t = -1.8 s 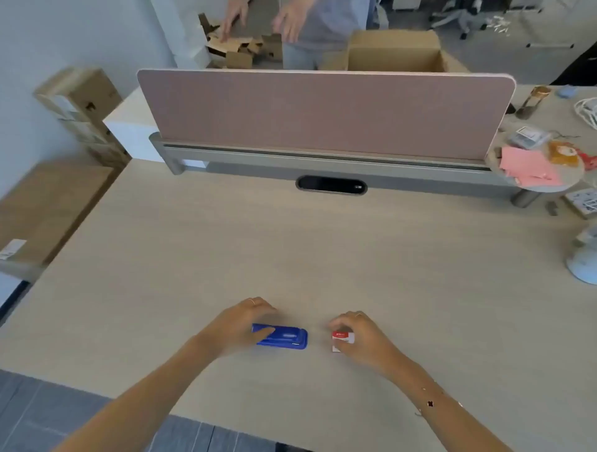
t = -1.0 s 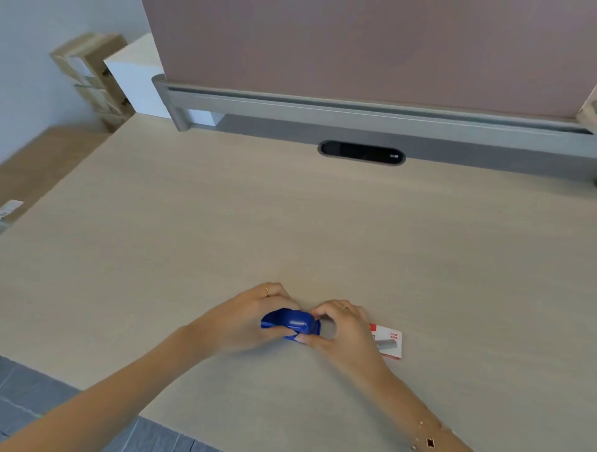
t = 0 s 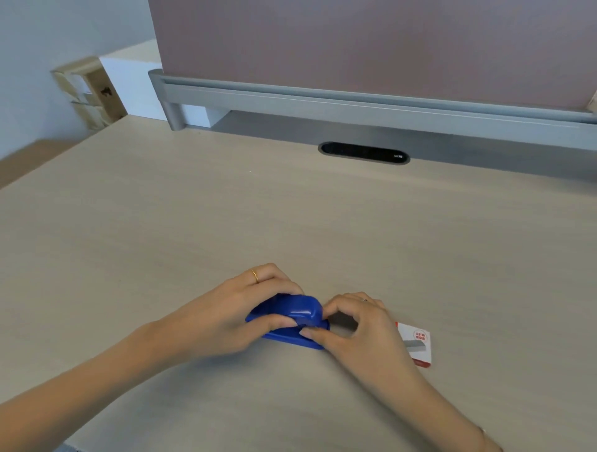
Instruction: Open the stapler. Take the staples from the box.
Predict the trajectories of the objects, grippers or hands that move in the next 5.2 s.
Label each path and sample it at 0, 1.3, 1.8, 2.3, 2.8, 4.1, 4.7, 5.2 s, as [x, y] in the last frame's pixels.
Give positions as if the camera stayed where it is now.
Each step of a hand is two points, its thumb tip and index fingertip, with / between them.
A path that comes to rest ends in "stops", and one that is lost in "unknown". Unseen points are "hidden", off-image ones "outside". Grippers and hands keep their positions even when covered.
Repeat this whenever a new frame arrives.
blue stapler: [288, 321] [255, 366] [255, 364] [247, 350] [244, 343] [236, 406] stops
red and white staple box: [413, 345] [413, 345] [413, 345] [413, 345] [413, 345] [400, 344] [399, 350] [400, 355]
left hand: [294, 315]/[307, 295] [247, 276]/[260, 261] [224, 272]/[233, 254] [188, 275]/[191, 259] [191, 299]/[193, 277] [376, 349]/[376, 316] [371, 354]/[369, 326] [351, 347]/[352, 325]
right hand: [300, 332]/[311, 322] [308, 323]/[307, 310] [308, 322]/[307, 310] [308, 323]/[308, 308] [310, 324]/[307, 310] [411, 366]/[413, 332] [413, 364]/[411, 333] [419, 373]/[420, 341]

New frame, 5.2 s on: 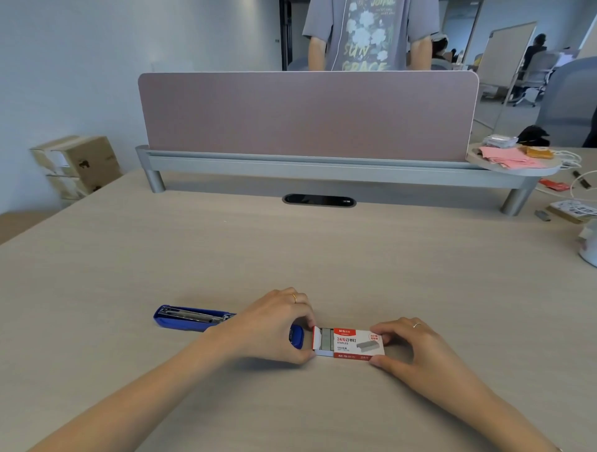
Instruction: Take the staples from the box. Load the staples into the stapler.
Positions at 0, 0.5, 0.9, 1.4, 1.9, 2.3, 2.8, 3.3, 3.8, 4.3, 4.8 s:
red and white staple box: [352, 343] [354, 342] [355, 343] [354, 343] [355, 344] [353, 344] [374, 341] stops
silver strip of staples: [326, 339] [326, 339] [326, 339] [328, 338] [326, 341] [326, 340] [336, 315] [328, 308] [291, 306] [279, 318] [282, 323]
left hand: [316, 347]/[316, 331] [328, 338]/[331, 318] [330, 334]/[332, 325] [330, 337]/[331, 328] [336, 334]/[329, 330] [337, 330]/[330, 332] [339, 298]/[331, 310] [325, 298]/[317, 300] [286, 312]/[288, 303] [273, 320]/[274, 315] [278, 328]/[281, 321]
right hand: [371, 360]/[367, 333] [373, 360]/[371, 337] [372, 360]/[372, 336] [372, 360]/[371, 336] [372, 359]/[371, 335] [372, 360]/[371, 334] [337, 335]/[345, 318] [334, 313]/[332, 305] [294, 310]/[294, 300] [279, 320]/[281, 313] [280, 325]/[282, 318]

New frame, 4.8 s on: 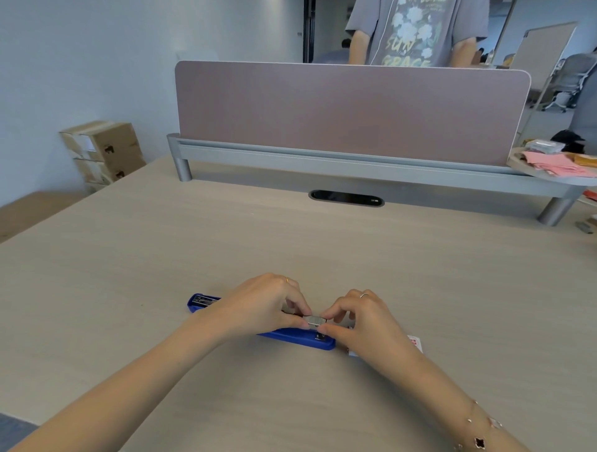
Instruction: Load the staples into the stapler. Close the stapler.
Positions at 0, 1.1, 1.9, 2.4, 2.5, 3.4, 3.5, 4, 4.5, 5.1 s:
blue stapler: [283, 334] [259, 326] [282, 337] [306, 329] [309, 328] [319, 330] [317, 331] [310, 329] [308, 328] [305, 322]
left hand: [312, 325]/[315, 319] [202, 321]/[210, 300] [236, 283]/[243, 252] [289, 303]/[302, 288] [294, 307]/[308, 291] [295, 324]/[307, 312] [295, 324]/[309, 310] [297, 326]/[309, 319] [294, 325]/[306, 310] [274, 327]/[282, 313]
right hand: [316, 322]/[317, 315] [317, 333]/[320, 322] [320, 342]/[322, 323] [322, 340]/[323, 322] [322, 340]/[323, 321] [317, 326]/[316, 305] [316, 322]/[315, 302] [318, 322]/[315, 307] [316, 315]/[315, 298] [310, 340]/[324, 327]

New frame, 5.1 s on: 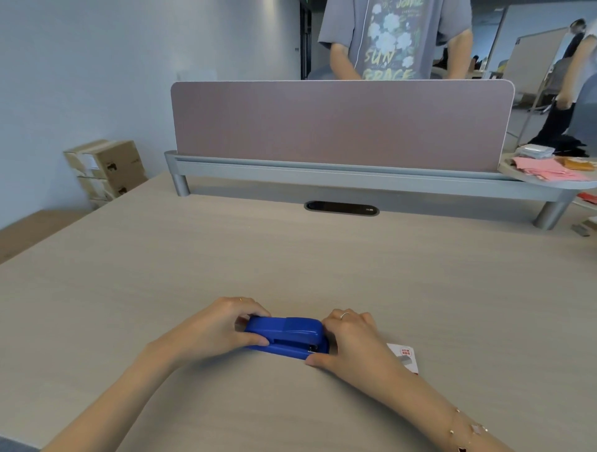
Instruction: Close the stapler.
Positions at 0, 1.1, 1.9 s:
blue stapler: [286, 336] [352, 226] [352, 215]
left hand: [267, 340]/[274, 326] [338, 229]/[342, 223] [342, 219]/[345, 212]
right hand: [303, 353]/[317, 339] [368, 235]/[371, 227] [369, 224]/[371, 217]

